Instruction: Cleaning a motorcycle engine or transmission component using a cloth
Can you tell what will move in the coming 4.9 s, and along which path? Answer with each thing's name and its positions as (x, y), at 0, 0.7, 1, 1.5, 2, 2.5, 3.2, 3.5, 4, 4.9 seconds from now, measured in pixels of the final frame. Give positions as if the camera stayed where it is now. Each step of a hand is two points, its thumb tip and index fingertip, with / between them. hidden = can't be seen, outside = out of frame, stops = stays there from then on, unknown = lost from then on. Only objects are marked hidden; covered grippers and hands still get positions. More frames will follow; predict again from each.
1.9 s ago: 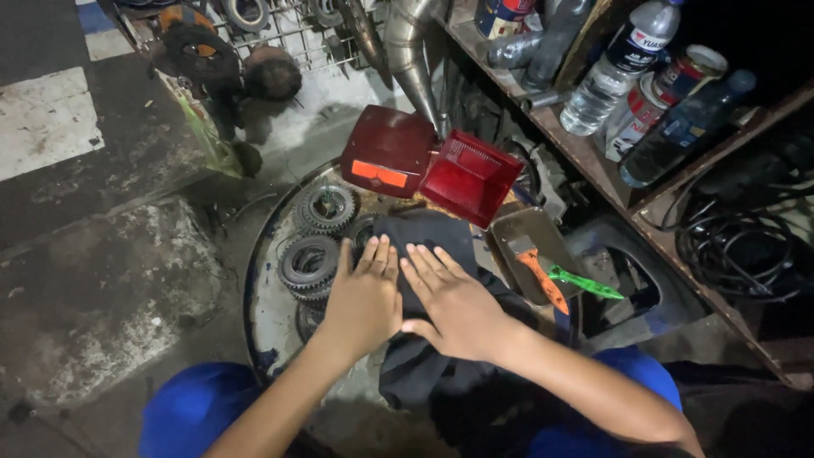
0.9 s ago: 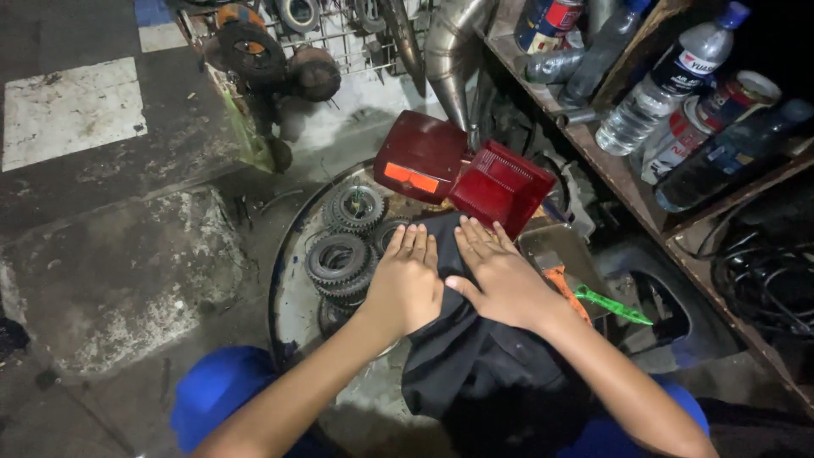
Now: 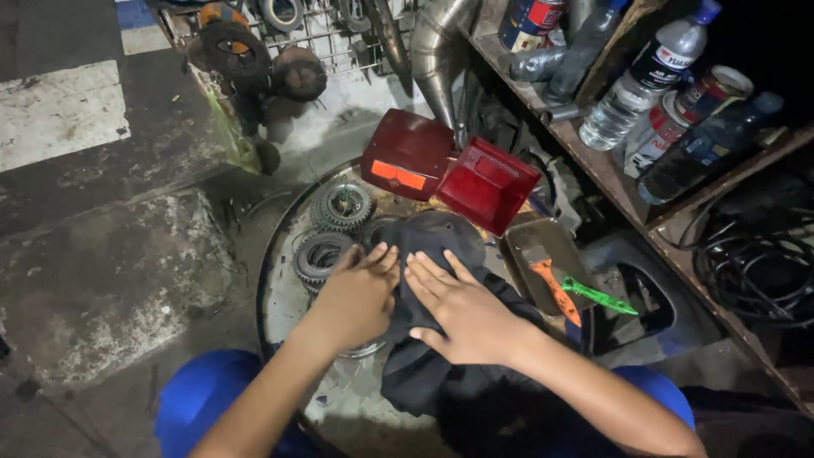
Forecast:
left hand: (385, 300)/(394, 265) (427, 326)/(438, 284) (445, 313)/(449, 272) (449, 294)/(447, 254) (424, 274)/(417, 237) (415, 312)/(404, 268) (439, 306)/(441, 263) (418, 280)/(420, 243) (402, 278)/(400, 243) (412, 282)/(410, 250)
right hand: (420, 333)/(410, 272) (444, 334)/(460, 284) (450, 312)/(468, 274) (454, 283)/(470, 242) (427, 270)/(439, 221) (420, 321)/(425, 263) (451, 311)/(463, 261) (430, 285)/(432, 238) (417, 280)/(419, 233) (418, 288)/(414, 241)

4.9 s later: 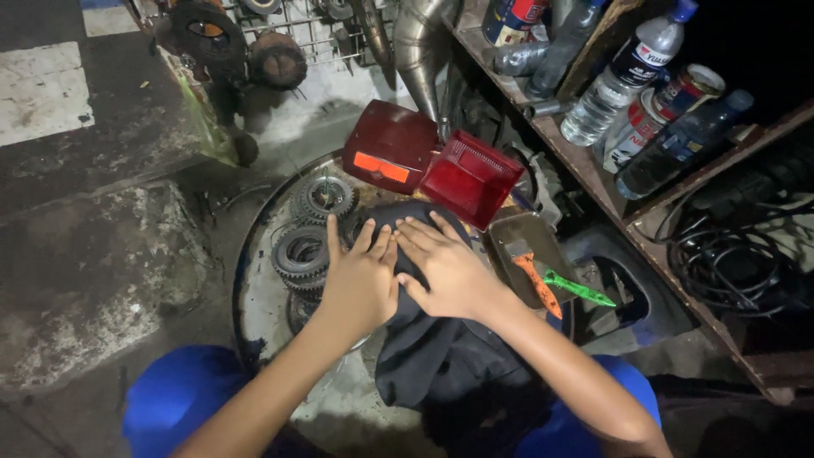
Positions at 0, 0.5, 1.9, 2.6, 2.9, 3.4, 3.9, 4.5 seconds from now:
left hand: (396, 275)/(393, 243) (417, 321)/(409, 277) (402, 287)/(393, 250) (436, 330)/(434, 278) (443, 305)/(443, 259) (418, 273)/(420, 231) (401, 279)/(396, 244) (370, 257)/(373, 226)
right hand: (402, 280)/(397, 233) (434, 327)/(424, 275) (411, 291)/(398, 239) (445, 327)/(451, 270) (445, 300)/(454, 252) (429, 271)/(429, 226) (411, 282)/(406, 233) (405, 327)/(400, 273)

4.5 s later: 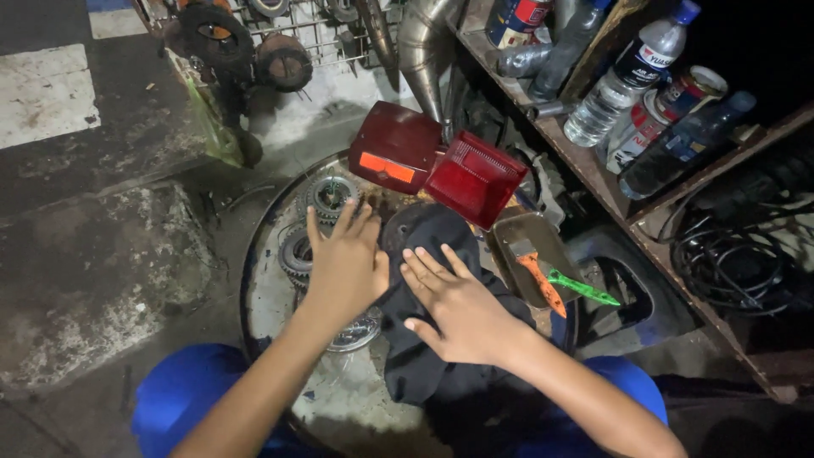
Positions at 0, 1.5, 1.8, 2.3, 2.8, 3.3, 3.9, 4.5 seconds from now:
left hand: (375, 253)/(379, 222) (424, 292)/(417, 278) (428, 287)/(421, 284) (372, 253)/(374, 255) (357, 254)/(364, 239) (378, 273)/(395, 252) (382, 261)/(398, 240) (378, 260)/(395, 233)
right hand: (410, 322)/(405, 269) (470, 310)/(461, 275) (471, 310)/(459, 273) (459, 314)/(446, 273) (407, 314)/(396, 268) (405, 314)/(403, 268) (409, 304)/(405, 257) (406, 301)/(402, 253)

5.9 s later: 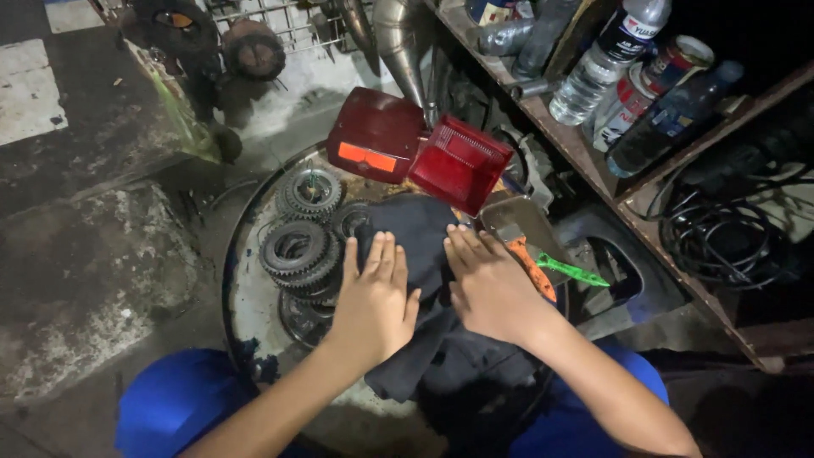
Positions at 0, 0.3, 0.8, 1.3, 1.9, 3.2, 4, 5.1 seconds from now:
left hand: (417, 290)/(400, 247) (406, 269)/(387, 233) (402, 276)/(386, 246) (404, 261)/(382, 230) (407, 278)/(392, 255) (410, 292)/(392, 260) (412, 318)/(393, 265) (409, 315)/(398, 264)
right hand: (453, 288)/(449, 240) (434, 270)/(440, 222) (444, 279)/(451, 238) (434, 267)/(439, 223) (433, 290)/(450, 238) (435, 293)/(445, 238) (437, 299)/(455, 244) (434, 317)/(449, 254)

